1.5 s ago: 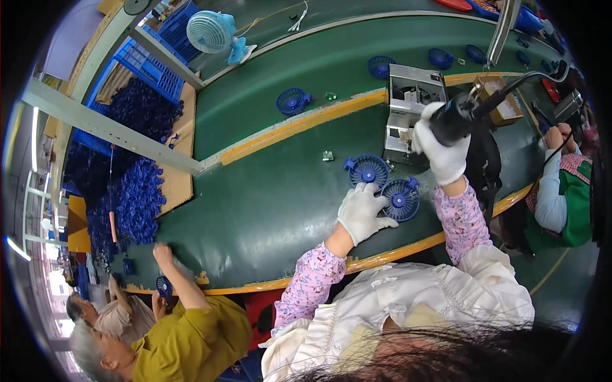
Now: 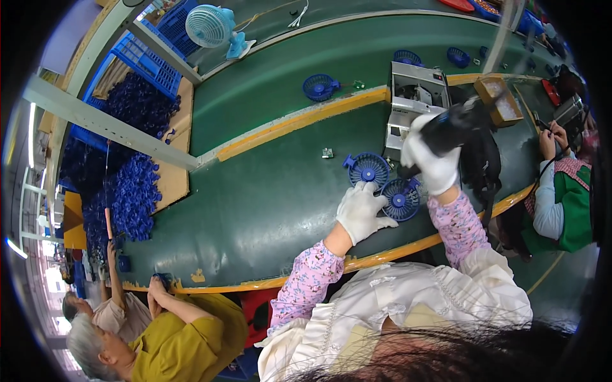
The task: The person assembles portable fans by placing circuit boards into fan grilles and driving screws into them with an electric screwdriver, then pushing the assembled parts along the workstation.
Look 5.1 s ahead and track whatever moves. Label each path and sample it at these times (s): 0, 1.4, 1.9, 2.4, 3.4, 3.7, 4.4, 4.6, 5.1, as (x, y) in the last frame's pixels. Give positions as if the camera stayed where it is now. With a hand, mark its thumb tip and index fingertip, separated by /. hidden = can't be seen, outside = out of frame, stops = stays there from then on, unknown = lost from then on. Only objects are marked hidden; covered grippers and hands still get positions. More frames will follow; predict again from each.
black electric screwdriver: (446, 132) (414, 160) (470, 123) (429, 139) (452, 129) (407, 160) (466, 147) (467, 136) (445, 126)
blue fan grille with circuit board: (368, 171) (367, 171) (383, 182) (385, 184) (389, 181) (378, 183) (278, 136) (244, 114) (244, 114)
blue fan grille with circuit board: (400, 200) (397, 205) (406, 217) (406, 219) (410, 218) (406, 223) (320, 136) (280, 98) (280, 98)
blue fan grille with circuit board: hidden (250, 196) (250, 196) (250, 196) (250, 196) (250, 196) (250, 196) (243, 189) (375, 176)
left hand: (392, 225)/(384, 206) (394, 223)/(384, 207) (394, 241)/(389, 218) (393, 243)/(390, 220) (397, 241)/(395, 215) (398, 242)/(394, 219) (317, 169)/(302, 154) (274, 177)/(258, 175) (374, 201)/(373, 194)
right hand: (410, 139)/(415, 123) (384, 173)/(389, 160) (425, 125)/(434, 109) (394, 148)/(401, 134) (409, 133)/(418, 119) (375, 171)/(380, 155) (428, 153)/(436, 133) (429, 133)/(437, 118) (408, 131)/(415, 117)

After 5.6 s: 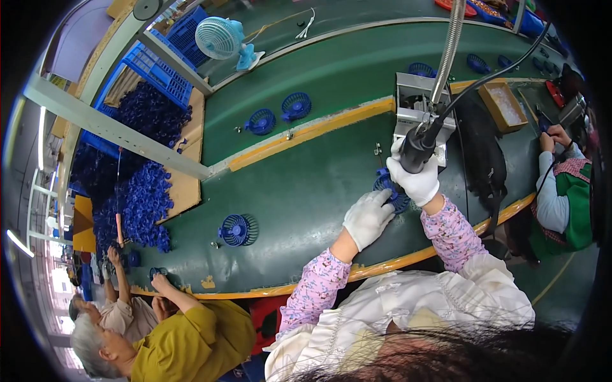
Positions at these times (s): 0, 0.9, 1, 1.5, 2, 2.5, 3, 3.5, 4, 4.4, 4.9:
black electric screwdriver: (418, 148) (472, 88) (470, 107) (451, 128) (420, 150) (458, 118) (410, 163) (417, 166) (451, 123) (457, 148) (414, 150)
blue fan grille with circuit board: (392, 191) (393, 191) (392, 194) (394, 192) (395, 192) (396, 193) (387, 197) (385, 199) (243, 128) stops
blue fan grille with circuit board: (237, 229) (237, 229) (237, 229) (237, 229) (237, 229) (237, 229) (237, 229) (237, 229) (248, 212) (377, 180) (379, 187)
left hand: (392, 216)/(391, 208) (391, 216)/(382, 201) (390, 219)/(380, 206) (391, 218)/(381, 209) (391, 217)/(381, 209) (391, 217)/(382, 209) (393, 216)/(382, 209) (387, 213)/(373, 206) (292, 194)/(283, 198) (388, 212)/(392, 206) (380, 210)/(370, 189)
right hand: (387, 163)/(391, 152) (433, 86)/(445, 72) (428, 96)/(438, 82) (413, 137)/(419, 124) (388, 165)/(392, 153) (423, 122)/(429, 112) (379, 179)/(384, 161) (386, 185)/(390, 165) (415, 130)/(421, 118) (413, 157)/(424, 138) (379, 163)/(386, 150)

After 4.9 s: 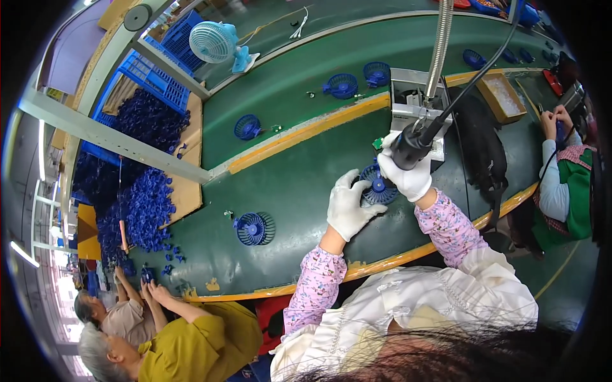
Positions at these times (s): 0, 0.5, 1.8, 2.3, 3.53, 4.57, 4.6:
black electric screwdriver: (411, 146) (410, 142) (404, 167) (448, 120) (448, 120) (456, 143) (454, 140)
blue fan grille with circuit board: (378, 184) (384, 189) (380, 191) (397, 195) (400, 200) (265, 123) (265, 123)
left hand: (380, 207)/(369, 186) (385, 212)/(372, 198) (391, 208)/(381, 205) (374, 206)/(373, 199) (382, 219)/(391, 211) (255, 222)/(243, 215) (256, 229)/(242, 221)
right hand: (377, 160)/(383, 147) (381, 157)/(385, 141) (375, 185)/(377, 170) (395, 196)/(400, 176) (404, 196)/(403, 191) (447, 145)/(439, 122) (445, 143)/(436, 121)

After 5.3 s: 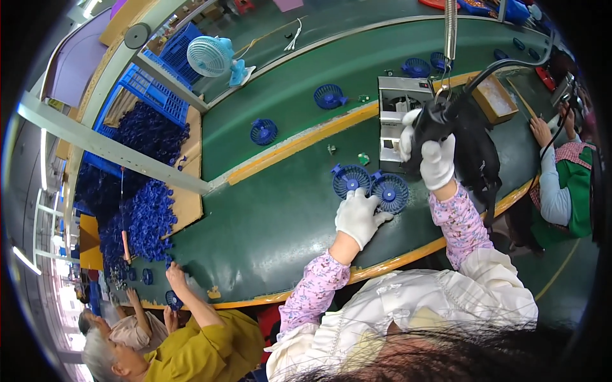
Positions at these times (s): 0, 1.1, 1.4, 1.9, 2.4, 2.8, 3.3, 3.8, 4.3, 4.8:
black electric screwdriver: (432, 131) (430, 117) (415, 152) (394, 180) (430, 121) (406, 159) (402, 164) (426, 135) (383, 174) (434, 149)
blue fan grille with circuit board: (389, 193) (395, 198) (395, 199) (395, 208) (415, 222) (413, 224) (414, 222) (418, 225) (414, 231) (351, 170)
blue fan grille with circuit board: (352, 181) (355, 181) (351, 183) (347, 184) (377, 195) (375, 196) (374, 195) (378, 197) (370, 202) (287, 172)
left hand: (387, 218)/(375, 206) (394, 223)/(381, 212) (394, 222)/(382, 210) (395, 222)/(384, 206) (409, 247)/(399, 229) (409, 247)/(399, 230) (410, 248)/(399, 231) (411, 251)/(402, 231) (412, 251)/(405, 232) (343, 196)/(330, 184)
right hand: (429, 150)/(405, 121) (434, 138)/(410, 109) (421, 180)/(394, 144) (401, 207)/(378, 186) (437, 139)/(410, 110) (416, 183)/(386, 153) (421, 183)/(388, 158) (439, 154)/(408, 124) (395, 203)/(366, 176) (465, 168)/(409, 136)

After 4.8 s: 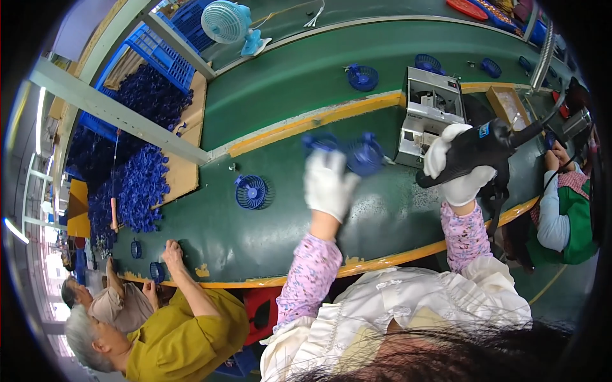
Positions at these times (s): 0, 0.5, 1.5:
black electric screwdriver: (473, 150) (466, 119) (438, 144)
blue fan grille with circuit board: (364, 157) (305, 98) (305, 98)
blue fan grille with circuit board: (323, 146) (268, 110) (268, 110)
blue fan grille with circuit board: (251, 192) (299, 162) (398, 189)
left hand: (353, 183)/(341, 169) (314, 177)/(300, 176) (392, 214)/(384, 201)
right hand: (491, 175)/(437, 132) (472, 137)/(443, 106) (442, 171)/(411, 138)

